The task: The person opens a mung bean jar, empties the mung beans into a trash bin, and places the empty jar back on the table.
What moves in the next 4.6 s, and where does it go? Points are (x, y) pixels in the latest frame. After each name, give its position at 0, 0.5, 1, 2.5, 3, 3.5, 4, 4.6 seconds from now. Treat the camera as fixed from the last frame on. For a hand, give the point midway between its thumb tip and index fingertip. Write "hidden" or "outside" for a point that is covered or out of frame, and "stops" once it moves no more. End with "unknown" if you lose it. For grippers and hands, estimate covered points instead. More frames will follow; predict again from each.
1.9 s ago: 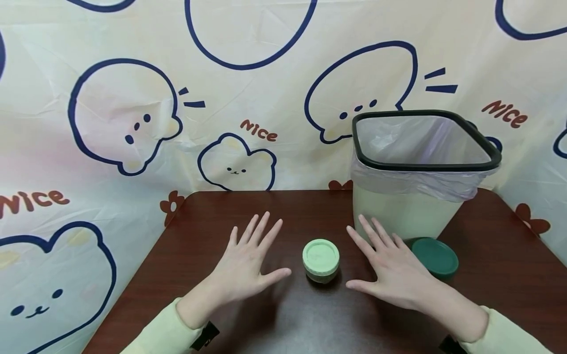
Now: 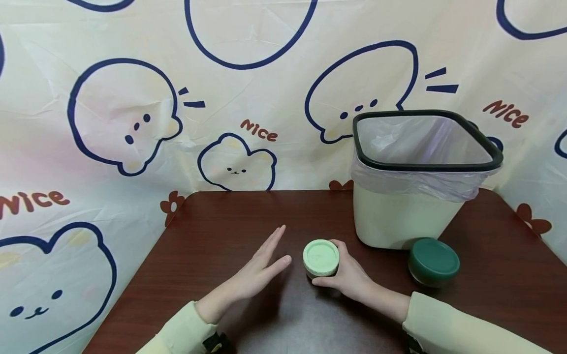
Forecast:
clear jar of mung beans: (322, 272) (322, 272) (330, 260) (354, 229) (355, 228) (352, 230) stops
light green jar lid: (321, 257) (321, 257) (328, 246) (338, 220) stops
right hand: (315, 261) (315, 260) (321, 250) (335, 226) stops

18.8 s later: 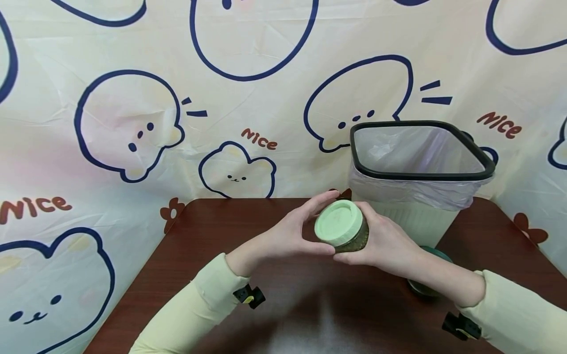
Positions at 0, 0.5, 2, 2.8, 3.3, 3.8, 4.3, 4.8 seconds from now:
light green jar lid: (338, 223) (339, 224) (339, 225) (333, 213) (305, 211) (287, 256) (278, 266) (273, 270)
left hand: (332, 220) (333, 223) (332, 223) (332, 212) (304, 209) (284, 256) (273, 266) (269, 271)
right hand: (335, 231) (335, 231) (334, 233) (335, 232) (340, 234) (344, 233) stops

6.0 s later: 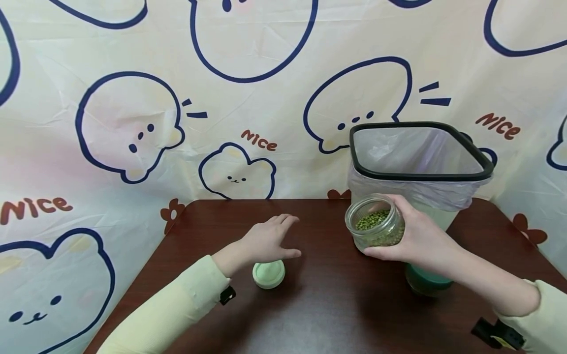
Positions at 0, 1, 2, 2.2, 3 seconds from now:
clear jar of mung beans: (375, 223) (430, 181) (461, 121) (458, 118) (457, 102)
left hand: (295, 237) (331, 168) (370, 145) (370, 147) (373, 158)
right hand: (363, 224) (415, 185) (449, 120) (450, 117) (450, 102)

